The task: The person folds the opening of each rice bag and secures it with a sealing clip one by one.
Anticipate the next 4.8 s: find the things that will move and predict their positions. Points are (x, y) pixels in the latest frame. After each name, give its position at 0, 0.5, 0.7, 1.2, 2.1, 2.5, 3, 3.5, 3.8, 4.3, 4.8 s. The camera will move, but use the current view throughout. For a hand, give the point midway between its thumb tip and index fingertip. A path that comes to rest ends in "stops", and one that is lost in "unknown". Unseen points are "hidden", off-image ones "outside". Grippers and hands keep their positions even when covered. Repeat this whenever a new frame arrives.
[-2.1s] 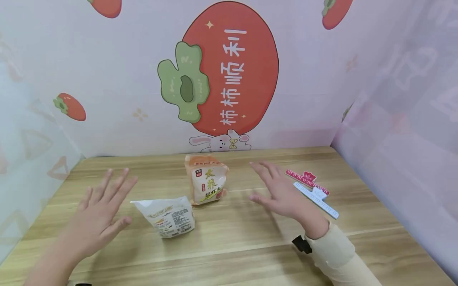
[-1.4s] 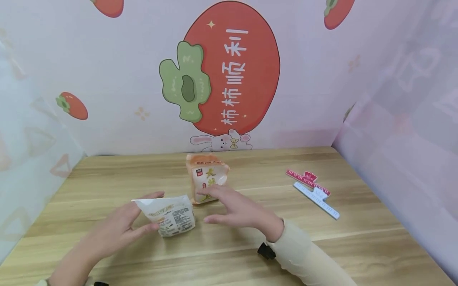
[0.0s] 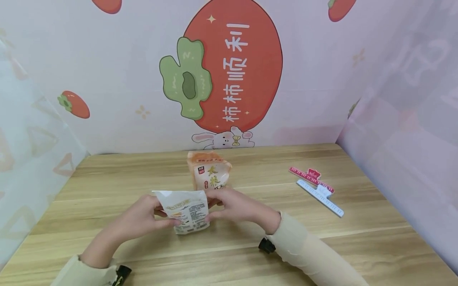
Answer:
white rice bag: (186, 211) (199, 209) (204, 209) (219, 208) (231, 208) stops
left hand: (182, 216) (195, 214) (199, 214) (213, 215) (225, 213) (219, 208) (216, 189) (216, 187) (216, 187) (224, 187) (222, 188)
right hand: (200, 214) (211, 214) (216, 213) (229, 212) (240, 194) (237, 192) (231, 187) (230, 188) (230, 189) stops

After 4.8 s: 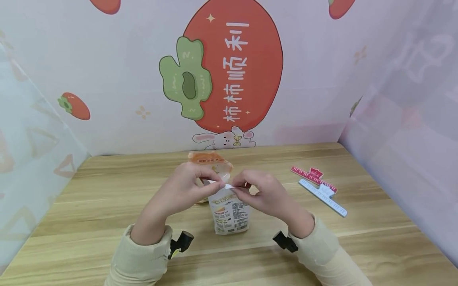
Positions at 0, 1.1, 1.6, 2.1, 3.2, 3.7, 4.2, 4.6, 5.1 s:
left hand: (222, 188) (227, 187) (226, 188) (227, 189) (229, 190) (235, 188) (230, 184) (232, 189) (223, 193)
right hand: (233, 192) (240, 194) (243, 195) (233, 195) (241, 199) (243, 198) (242, 200) stops

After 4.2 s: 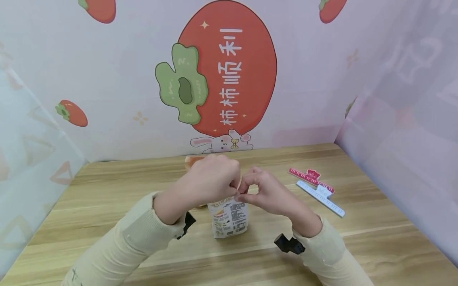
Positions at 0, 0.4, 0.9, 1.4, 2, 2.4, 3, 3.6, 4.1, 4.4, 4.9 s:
left hand: (226, 186) (228, 191) (219, 195) (214, 199) (208, 197) (211, 199) (218, 196) (219, 198) (224, 201) stops
right hand: (238, 202) (237, 202) (238, 203) (237, 207) (234, 207) (218, 200) (231, 203) (239, 209) (239, 210) (239, 210) (243, 210)

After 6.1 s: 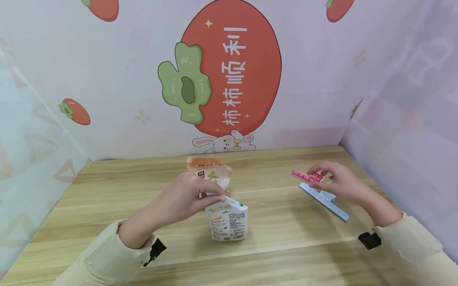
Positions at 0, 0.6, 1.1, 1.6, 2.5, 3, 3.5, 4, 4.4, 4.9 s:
blue sealing clip: (325, 200) (325, 200) (323, 199) (323, 199) (317, 191) (305, 187) (290, 187) (277, 192) (267, 196) (260, 202)
right hand: (311, 182) (323, 186) (323, 194) (323, 195) (319, 187) (308, 185) (294, 188) (282, 192) (273, 197) (269, 203)

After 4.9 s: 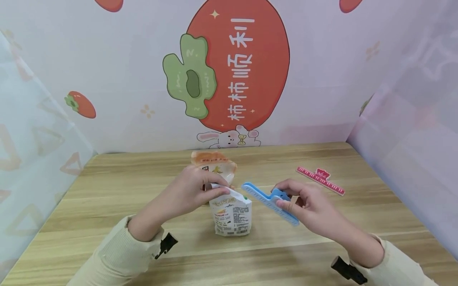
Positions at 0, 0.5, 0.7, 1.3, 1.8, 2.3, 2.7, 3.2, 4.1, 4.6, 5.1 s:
blue sealing clip: (272, 203) (269, 207) (267, 208) (257, 204) (257, 203) (250, 201) (247, 200) (245, 197) (243, 198) (241, 198) (239, 196)
left hand: (228, 195) (228, 195) (228, 195) (228, 196) (221, 191) (221, 192) (218, 198) (218, 198) (214, 200) (212, 193) (211, 193)
right hand: (274, 200) (272, 201) (271, 202) (260, 201) (260, 199) (255, 197) (253, 196) (249, 194) (247, 193) (246, 194) (243, 192)

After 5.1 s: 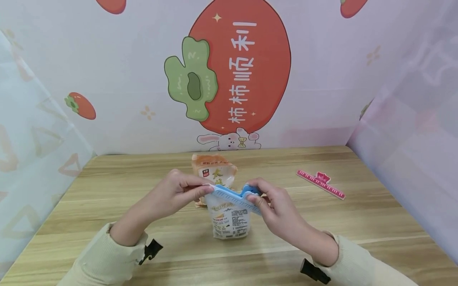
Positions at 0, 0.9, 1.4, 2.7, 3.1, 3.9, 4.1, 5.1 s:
white rice bag: (230, 215) (229, 215) (230, 216) (237, 218) (236, 219) (242, 212) (245, 209) (261, 195)
blue sealing clip: (240, 199) (232, 195) (228, 194) (235, 195) (236, 200) (243, 192) (246, 188) (264, 173)
left hand: (212, 196) (215, 201) (216, 202) (223, 207) (224, 224) (232, 217) (235, 215) (252, 201)
right hand: (244, 195) (236, 191) (232, 190) (253, 220) (253, 225) (256, 219) (259, 217) (275, 202)

